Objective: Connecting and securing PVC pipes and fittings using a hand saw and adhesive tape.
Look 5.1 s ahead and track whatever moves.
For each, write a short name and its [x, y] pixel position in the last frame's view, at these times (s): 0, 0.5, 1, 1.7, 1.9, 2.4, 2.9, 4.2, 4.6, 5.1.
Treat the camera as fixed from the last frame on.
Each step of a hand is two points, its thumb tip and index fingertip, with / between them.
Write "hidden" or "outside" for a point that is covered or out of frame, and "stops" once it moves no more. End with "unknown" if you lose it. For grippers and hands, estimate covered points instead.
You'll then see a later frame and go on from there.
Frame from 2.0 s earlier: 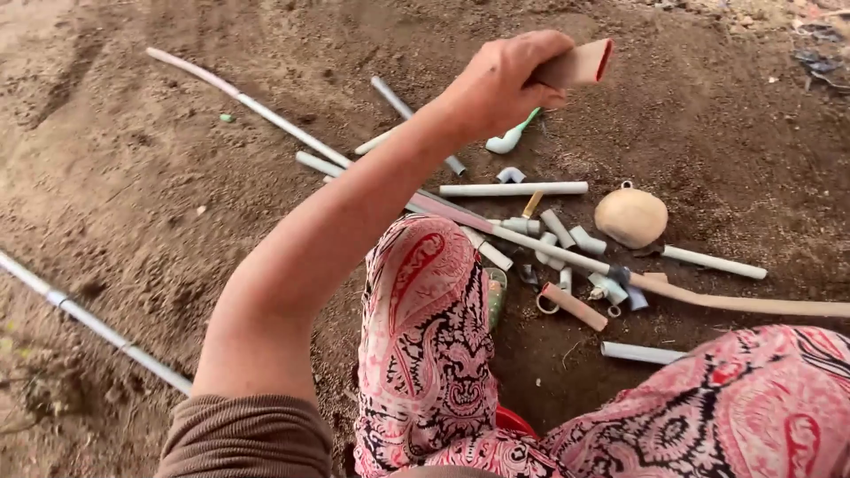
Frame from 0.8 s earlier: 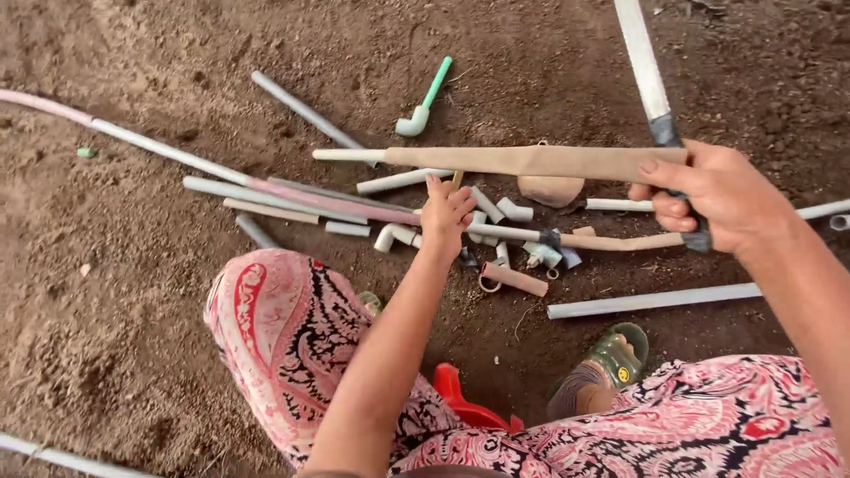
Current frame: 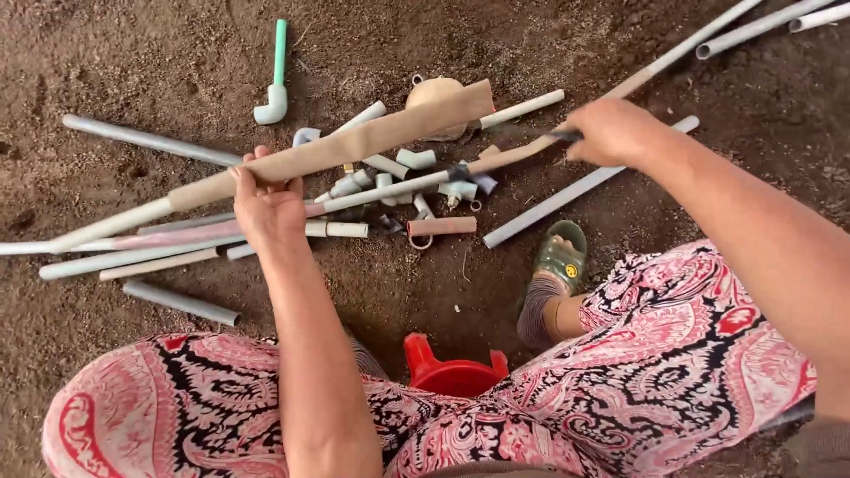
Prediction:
tan hose with white pipe end: [295, 161] [290, 167] [313, 201] [288, 208] [347, 187] [335, 186] [288, 201] outside outside outside
knife with black taped handle: [560, 137] [464, 196] stops
grey PVC pipe: [139, 255] [139, 255] [139, 255] [139, 255] [139, 255] [139, 255] [139, 255] [139, 255] [145, 237] [123, 161]
left hand: [237, 170]/[247, 160] [257, 162]/[256, 166] [221, 197]/[260, 194] [215, 191]/[262, 196] [257, 178]/[299, 181] [261, 168]/[304, 174] [276, 162]/[296, 180] outside outside outside
right hand: [567, 163]/[568, 145] [460, 183]/[442, 108] [458, 190]/[454, 147] [445, 171]/[464, 160] [427, 173]/[448, 149] [428, 158]/[430, 156] [370, 182]/[381, 164] [273, 253]/[268, 258] [275, 247]/[273, 238] [320, 234]/[316, 223]

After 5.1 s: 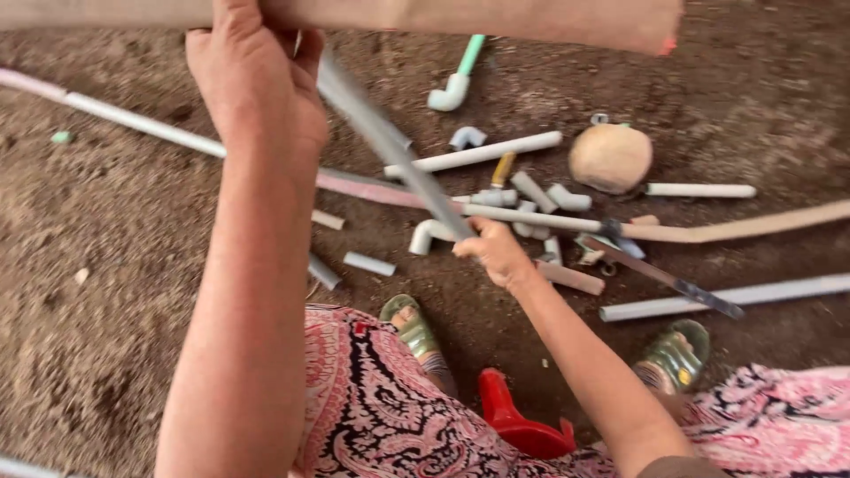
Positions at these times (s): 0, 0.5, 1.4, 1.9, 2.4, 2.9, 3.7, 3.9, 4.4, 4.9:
tan hose with white pipe end: [319, 11] [496, 0] [633, 119] [617, 112] [636, 120] [640, 136] [439, 124] [382, 121] [490, 204] [482, 207]
grey PVC pipe: [392, 149] outside outside outside outside outside outside outside hidden hidden
left hand: outside/[235, 3] outside unknown
right hand: [458, 247]/[454, 232] outside [788, 144]/[825, 139] [796, 138]/[822, 128] [796, 145]/[827, 154] [806, 175]/[809, 143] outside outside [774, 155]/[802, 118] [733, 161]/[777, 120]

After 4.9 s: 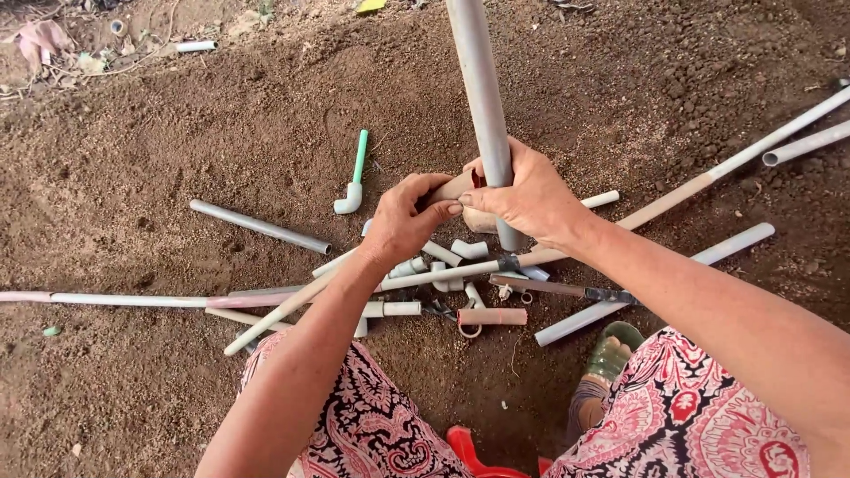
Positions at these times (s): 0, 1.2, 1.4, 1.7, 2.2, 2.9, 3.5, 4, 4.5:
tan hose with white pipe end: [321, 283] [343, 269] [344, 267] [344, 265] [348, 268] [439, 192] [440, 205] [437, 204] [432, 202]
grey PVC pipe: [483, 93] [659, 70] [650, 76] [647, 78] [627, 87] [542, 153] [597, 185] [537, 213] [537, 213]
short white PVC pipe: [598, 200] [598, 200] [598, 200] [598, 200] [598, 200] [598, 200] [598, 200] [598, 200] [570, 203]
right hand: [457, 205]/[473, 173] [520, 115]/[530, 113] [512, 122]/[525, 114] [507, 133]/[520, 119] [535, 123]/[536, 124] [555, 129]/[561, 132] [559, 203]/[565, 208] [525, 214]/[527, 226] [565, 227]/[563, 209]

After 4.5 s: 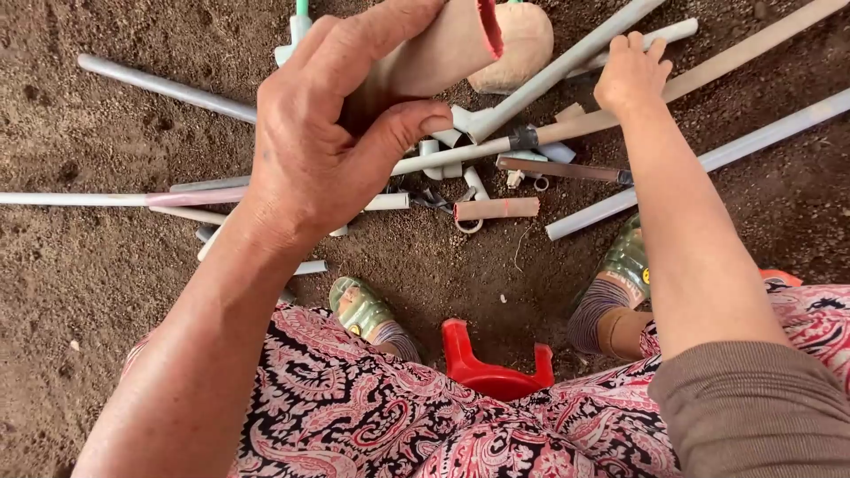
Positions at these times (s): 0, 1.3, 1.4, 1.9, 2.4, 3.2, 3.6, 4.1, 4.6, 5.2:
tan hose with white pipe end: [405, 66] [239, 107] [248, 120] [261, 132] [265, 135] [285, 135] [332, 113] [285, 48] [366, 47] [342, 121]
short white PVC pipe: [637, 45] outside outside hidden outside outside outside [573, 9] outside [633, 29]
left hand: [451, 109]/[419, 8] [377, 10]/outside [390, 20]/outside [430, 36]/outside [433, 24]/outside [461, 57]/outside [502, 59]/outside [455, 49]/[461, 35] [314, 152]/[319, 114] [295, 124]/[273, 60]

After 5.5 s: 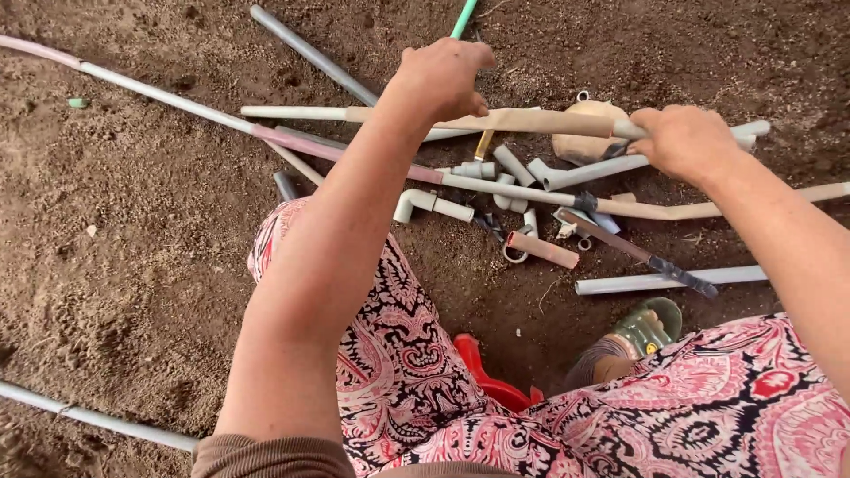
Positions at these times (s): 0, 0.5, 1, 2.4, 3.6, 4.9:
tan hose with white pipe end: [485, 119] [456, 135] [456, 135] [456, 135] [473, 137] [445, 138]
short white PVC pipe: [684, 135] [632, 164] [632, 164] [632, 164] [626, 173] [638, 172]
long joined pipe with pink and tan hose sections: [509, 190] [484, 187] [521, 158] [597, 139] [654, 163] [637, 126]
left hand: [486, 111]/[490, 61] [466, 109]/[479, 59] [448, 139]/[451, 79] [477, 143]/[464, 127] [521, 155]/[494, 136] [498, 129]/[473, 107]
right hand: [632, 149]/[639, 142] [526, 200]/[527, 196] [569, 170]/[558, 169] [799, 179]/[798, 176] [690, 205]/[701, 168] [729, 213]/[737, 197]

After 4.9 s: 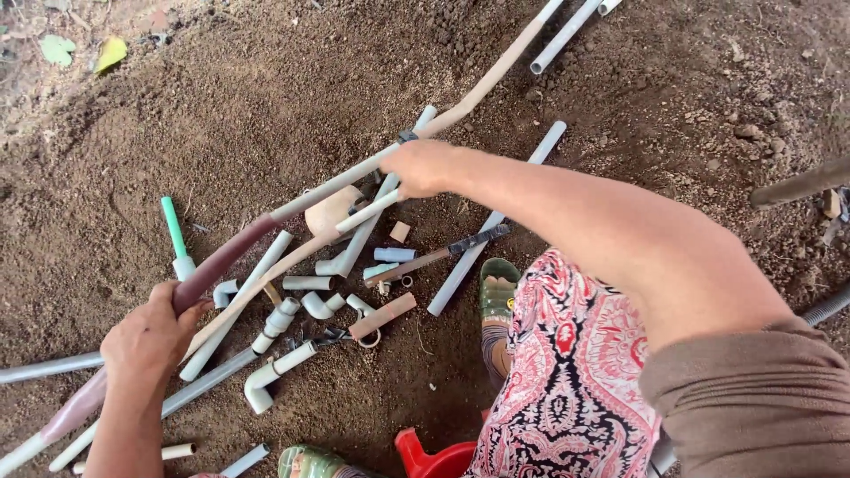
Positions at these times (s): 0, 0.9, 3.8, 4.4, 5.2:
tan hose with white pipe end: [252, 289] [252, 289] [252, 289] [215, 325] [121, 281]
short white PVC pipe: [369, 211] [369, 211] [369, 211] [371, 212] [190, 161]
long joined pipe with pink and tan hose sections: [332, 186] [404, 247] stops
grey pipe with dark pink hose: [566, 36] [543, 47] [182, 183] [335, 106] hidden
left hand: [209, 300]/[181, 301] [236, 337]/[227, 313] [293, 167]/[288, 144] [331, 259]/[307, 236] [146, 287]/[123, 251]
right hand: [403, 204]/[402, 189] [566, 61]/[573, 53] [310, 221]/[316, 145] [313, 108]/[342, 110] unknown

